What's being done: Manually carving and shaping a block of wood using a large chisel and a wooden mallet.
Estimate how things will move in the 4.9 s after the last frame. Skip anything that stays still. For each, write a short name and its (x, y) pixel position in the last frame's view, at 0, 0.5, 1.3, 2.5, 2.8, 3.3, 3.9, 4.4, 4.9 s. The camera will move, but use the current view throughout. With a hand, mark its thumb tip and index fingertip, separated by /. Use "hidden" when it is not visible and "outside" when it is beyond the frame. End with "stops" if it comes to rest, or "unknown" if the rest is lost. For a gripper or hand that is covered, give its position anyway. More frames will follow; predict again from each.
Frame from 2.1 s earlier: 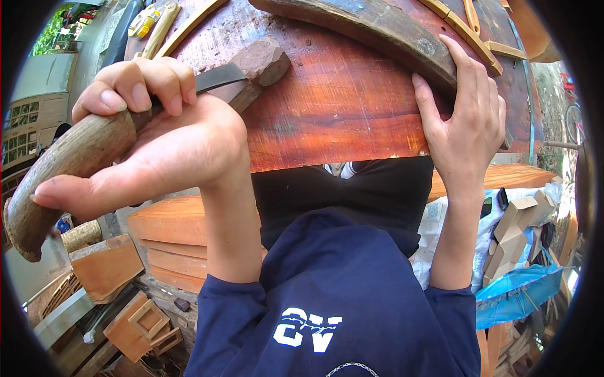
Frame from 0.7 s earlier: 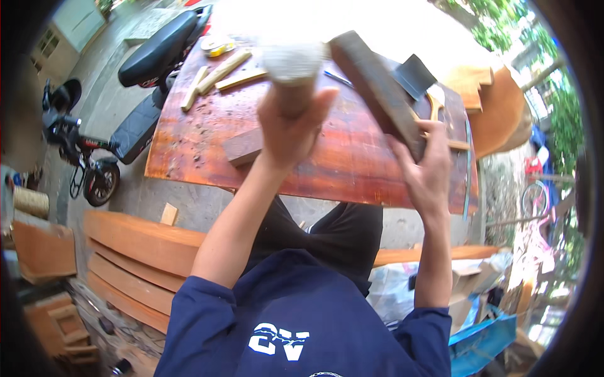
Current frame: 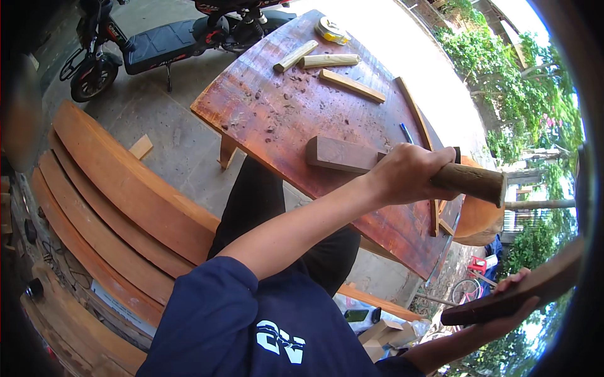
large wooden-handled chisel: (451, 176) (460, 184) (466, 174) (466, 169) (467, 158) (461, 138) (448, 121) (431, 102) (422, 128)
long dark wooden mallet: (528, 292) (538, 288) (518, 246) (546, 272) (541, 250) (519, 245) (449, 270) (414, 264) (410, 262)
left hand: (454, 193)/(445, 166) (460, 201)/(450, 172) (463, 194)/(452, 165) (467, 186)/(453, 157) (467, 177)/(452, 151) (469, 155)/(452, 139) (445, 82)/(418, 100) (435, 112)/(415, 124) (437, 122)/(416, 131)
right hand: (534, 300)/(525, 270) (538, 302)/(530, 277) (518, 276)/(514, 258) (555, 274)/(536, 257) (538, 265)/(532, 251) (511, 266)/(516, 248) (441, 291)/(447, 270) (400, 284)/(418, 263) (398, 283)/(414, 261)

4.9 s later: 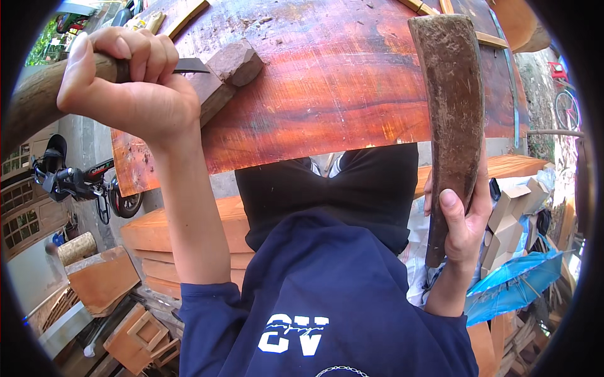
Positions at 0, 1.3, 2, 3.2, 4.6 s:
large wooden-handled chisel: (102, 69) outside outside outside outside
left hand: (85, 54)/(127, 54) outside outside outside outside

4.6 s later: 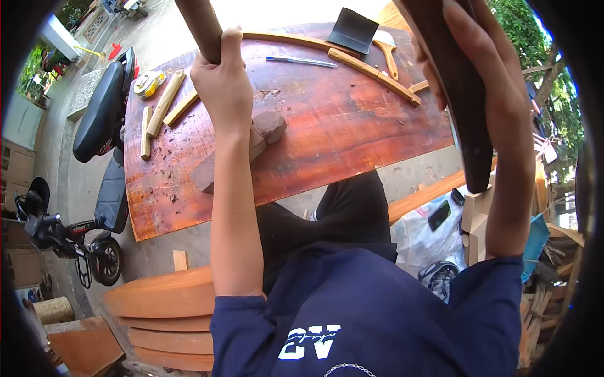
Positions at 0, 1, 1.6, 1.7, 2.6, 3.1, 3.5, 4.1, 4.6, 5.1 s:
large wooden-handled chisel: (210, 42) (179, 123) (246, 164) (249, 163) (175, 151) (211, 170) (228, 175) (250, 176) (325, 137) (366, 105)
long dark wooden mallet: (453, 61) (383, 122) (373, 125) (373, 124) (382, 126) (381, 125) (380, 126) (382, 127) (446, 121) (552, 184)
partly carved reddish-brown wood block: (253, 143) (211, 124) (251, 133) (253, 131) (263, 138) stops
left hand: (238, 27)/(240, 61) (212, 124)/(191, 126) (241, 168)/(239, 125) (237, 171)/(241, 123) (106, 190)/(197, 148) (153, 244)/(233, 151) (183, 257)/(253, 149) (230, 271)/(270, 143) (348, 165)/(318, 119) (406, 138)/(352, 101)
right hand: (460, 9)/outside (397, 143)/(397, 98) (388, 143)/(386, 107) (390, 143)/(387, 108) (400, 132)/(388, 111) (399, 133)/(387, 109) (398, 134)/(386, 109) (397, 133)/(386, 109) (453, 158)/(451, 113) (514, 244)/(523, 170)

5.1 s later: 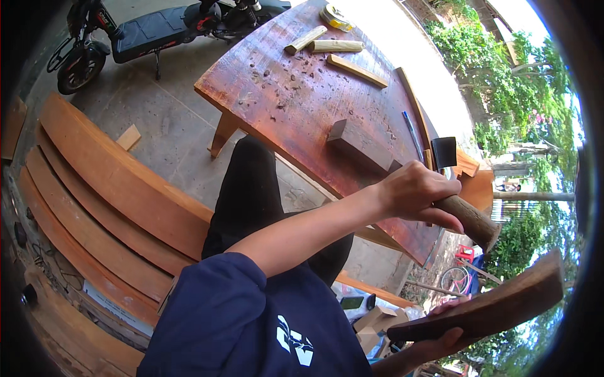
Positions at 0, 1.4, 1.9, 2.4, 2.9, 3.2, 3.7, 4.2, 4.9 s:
large wooden-handled chisel: (451, 205) (472, 189) (473, 171) (472, 160) (425, 154) (395, 151) (429, 113) (435, 125) (430, 133)
long dark wooden mallet: (491, 311) (522, 293) (533, 277) (528, 266) (459, 236) (438, 234) (421, 227) (417, 234) (415, 232)
left hand: (455, 236)/(444, 195) (484, 207)/(449, 184) (490, 180)/(456, 173) (490, 169)/(459, 170) (467, 85)/(444, 120) (459, 76)/(443, 109) (423, 70)/(428, 122) (443, 101)/(431, 134) (440, 107)/(433, 144)
right hand: (460, 326)/(473, 300) (508, 304)/(520, 283) (521, 285)/(530, 267) (527, 269)/(521, 255) (467, 244)/(465, 230) (440, 244)/(451, 225) (422, 242)/(433, 223) stops

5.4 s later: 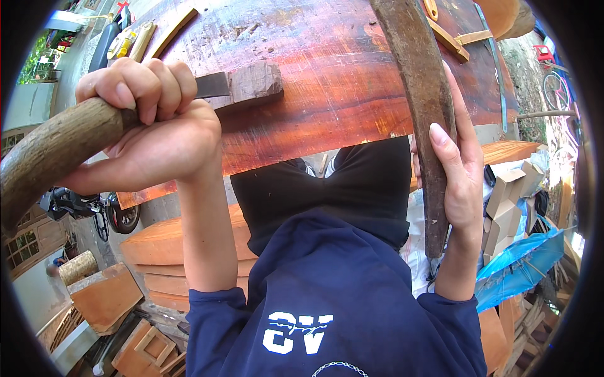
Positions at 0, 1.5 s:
large wooden-handled chisel: (102, 123) outside
left hand: (56, 192)/(120, 107) (109, 37)/(237, 19)

